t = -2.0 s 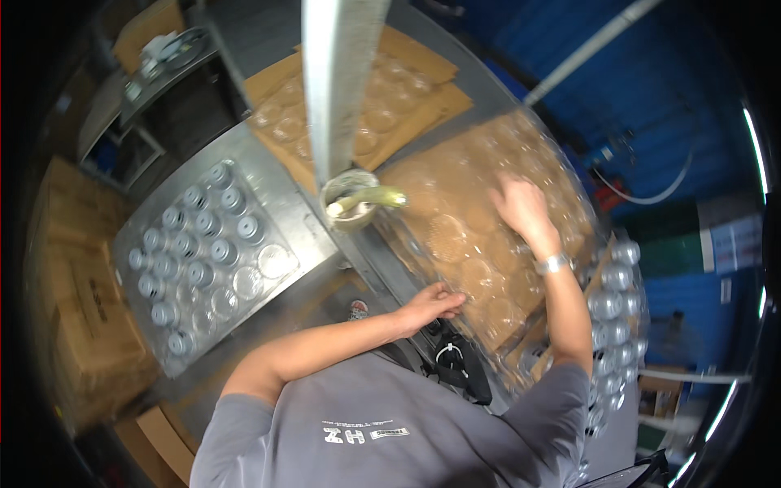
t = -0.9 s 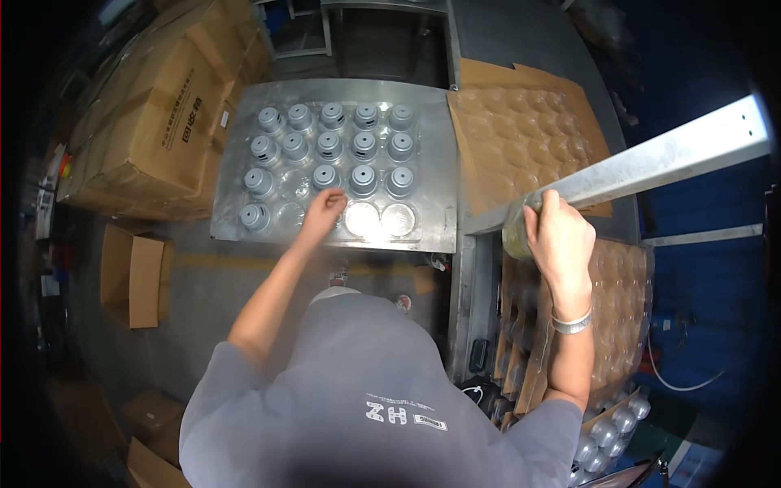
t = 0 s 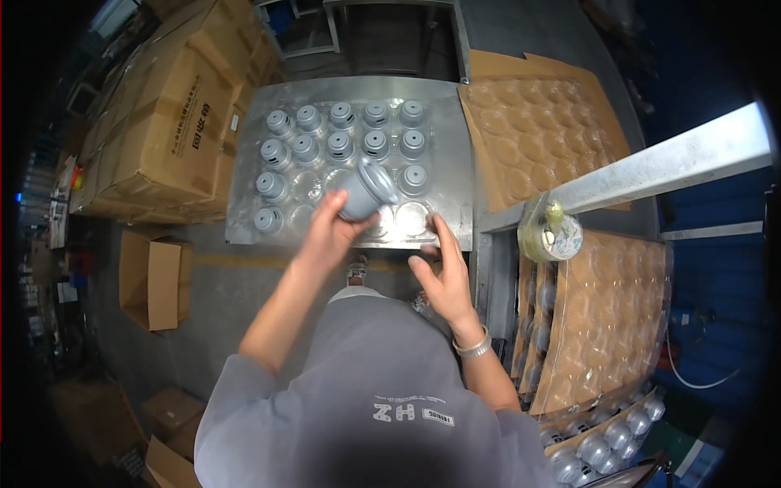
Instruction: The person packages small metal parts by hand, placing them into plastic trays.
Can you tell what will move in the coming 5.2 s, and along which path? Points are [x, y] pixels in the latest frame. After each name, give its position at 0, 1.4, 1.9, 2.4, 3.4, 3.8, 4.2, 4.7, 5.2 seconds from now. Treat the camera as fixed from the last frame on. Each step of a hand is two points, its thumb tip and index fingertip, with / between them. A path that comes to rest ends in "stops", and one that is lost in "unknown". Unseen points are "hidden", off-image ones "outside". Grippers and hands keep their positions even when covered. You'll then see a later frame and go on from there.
silver metal cup-shaped part: [366, 190] [425, 245] [426, 249] [431, 248] [435, 250] stops
left hand: [341, 190]/[357, 183] [395, 260]/[400, 248] [400, 262]/[407, 250] [403, 262]/[411, 245] [407, 259]/[415, 245] [406, 263]/[414, 251] [409, 255]/[415, 243] [412, 253]/[422, 237] [425, 244]/[433, 234]
right hand: [417, 258]/[435, 219] [421, 279]/[453, 226] [425, 287]/[452, 240] [440, 284]/[459, 233] [441, 287]/[463, 238] [443, 291]/[468, 239] [436, 286]/[464, 244] [434, 286]/[465, 247] [444, 278]/[463, 245]

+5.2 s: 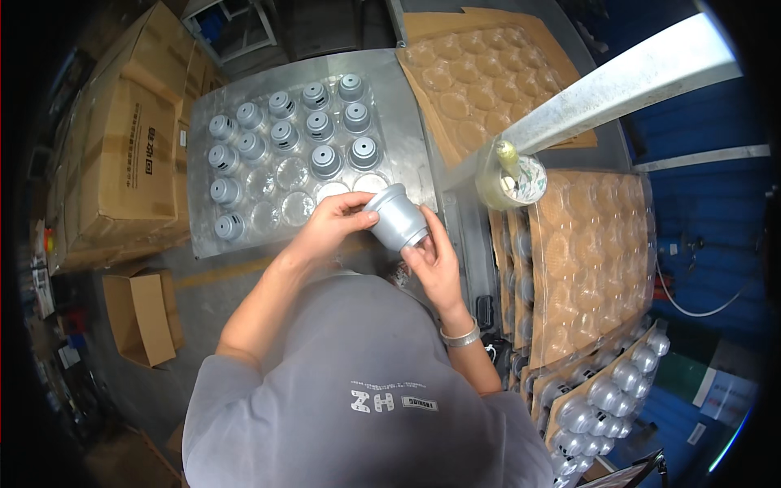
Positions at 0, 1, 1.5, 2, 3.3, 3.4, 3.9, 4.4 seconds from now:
silver metal cup-shaped part: [395, 218] [396, 214] [404, 214] [592, 241] [690, 384] [675, 378] hidden hidden
left hand: [378, 216]/[386, 204] [386, 194]/[397, 189] [392, 204]/[400, 197] [369, 219]/[382, 190] [406, 229]/[408, 222] [403, 231]/[406, 223] [381, 232]/[378, 222] [261, 203]/[251, 185]
right hand: [406, 248]/[420, 209] [413, 230]/[415, 209] [414, 239]/[423, 207] [563, 249]/[619, 244] [692, 382]/[696, 398] [682, 376]/[686, 390] [668, 360]/[673, 362] [514, 366]/[514, 340]

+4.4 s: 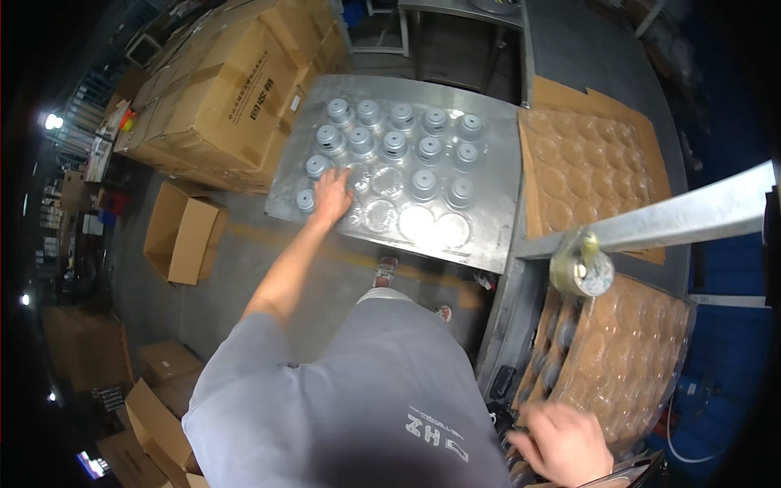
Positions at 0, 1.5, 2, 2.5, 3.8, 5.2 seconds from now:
silver metal cup-shaped part: [307, 200] [462, 256] [451, 253] [444, 261] [449, 266] [455, 263]
left hand: [349, 194]/[347, 174] [443, 254]/[449, 248] [430, 236]/[441, 238] [432, 225]/[443, 239] [422, 260]/[433, 253] [434, 268]/[445, 255]
right hand: [523, 428]/[533, 405] [490, 261]/[480, 243] [479, 267]/[477, 241] [478, 267]/[467, 252] [453, 290]/[474, 275] [464, 287]/[481, 260]

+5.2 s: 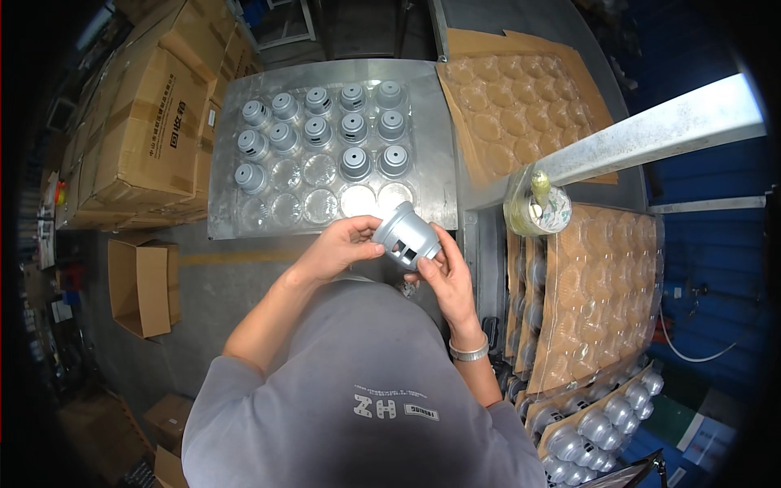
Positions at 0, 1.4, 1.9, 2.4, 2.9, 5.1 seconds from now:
left hand: [386, 248]/[394, 231] [390, 237]/[399, 226] [383, 249]/[392, 236] [385, 248]/[394, 235] [387, 248]/[395, 233] [301, 186]/[294, 167]
right hand: [421, 259]/[432, 226] [426, 265]/[440, 222] [425, 267]/[443, 223] [424, 269]/[443, 222] [425, 267]/[441, 231] [481, 338]/[483, 322]

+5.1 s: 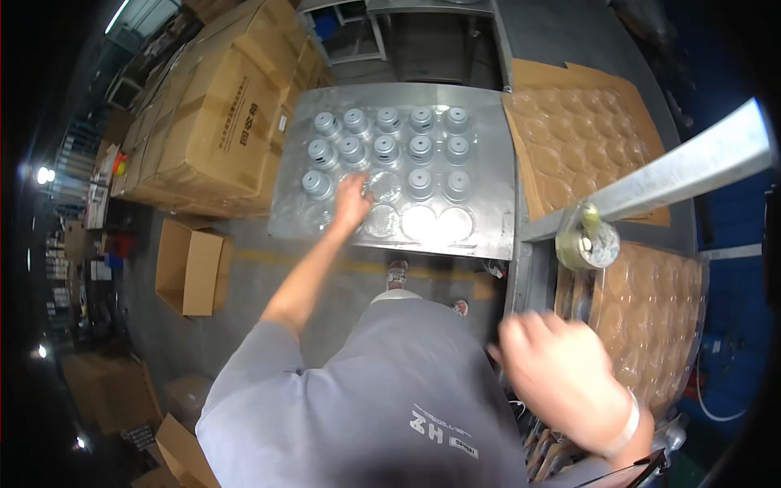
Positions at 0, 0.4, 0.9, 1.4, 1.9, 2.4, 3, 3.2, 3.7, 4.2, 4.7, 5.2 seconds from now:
silver metal cup-shaped part: [316, 184] [318, 176] [383, 181] [501, 241] [490, 242] [484, 245] hidden hidden outside hidden hidden hidden
left hand: [372, 194]/[367, 175] [326, 189]/[321, 163] [394, 210]/[394, 191] [446, 248]/[453, 231] [447, 254]/[451, 248] [441, 264]/[448, 253] [454, 281]/[471, 260] [496, 283]/[512, 273] [502, 306]/[512, 302] [486, 293]/[491, 285] [442, 205]/[449, 189] [427, 184]/[423, 160]
right hand: [517, 361]/[522, 345] [372, 275]/[377, 264] [420, 235]/[431, 210] [504, 238]/[472, 227] [501, 253]/[484, 235] [495, 258]/[482, 235] [548, 350]/[615, 288] unknown

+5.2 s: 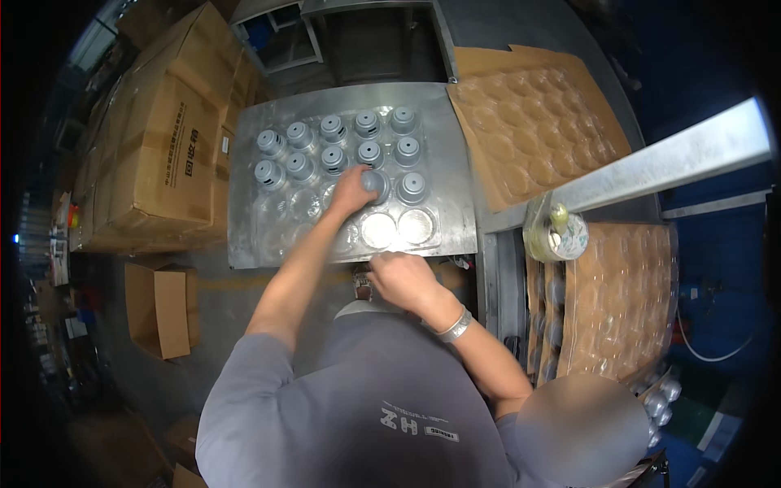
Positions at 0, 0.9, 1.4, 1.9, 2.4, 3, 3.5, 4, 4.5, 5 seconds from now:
silver metal cup-shaped part: [373, 185] [411, 251] [414, 253] [421, 251] [427, 248] [430, 251] [420, 259] [419, 257] [424, 256] [429, 251]
left hand: [375, 194]/[367, 169] [396, 264]/[399, 248] [393, 266]/[396, 251] [397, 268]/[402, 253] [403, 265]/[407, 247] [402, 252]/[410, 241] [395, 240]/[410, 243] [389, 249]/[404, 244] [390, 259]/[403, 251] [401, 264]/[409, 250]
right hand: [374, 277]/[379, 268] [411, 280]/[432, 225] [433, 284]/[438, 232] [439, 282]/[448, 233] [443, 280]/[454, 231] [451, 269]/[449, 237] [451, 266]/[434, 244] [446, 269]/[441, 241] [441, 284]/[449, 239] [445, 282]/[453, 238]

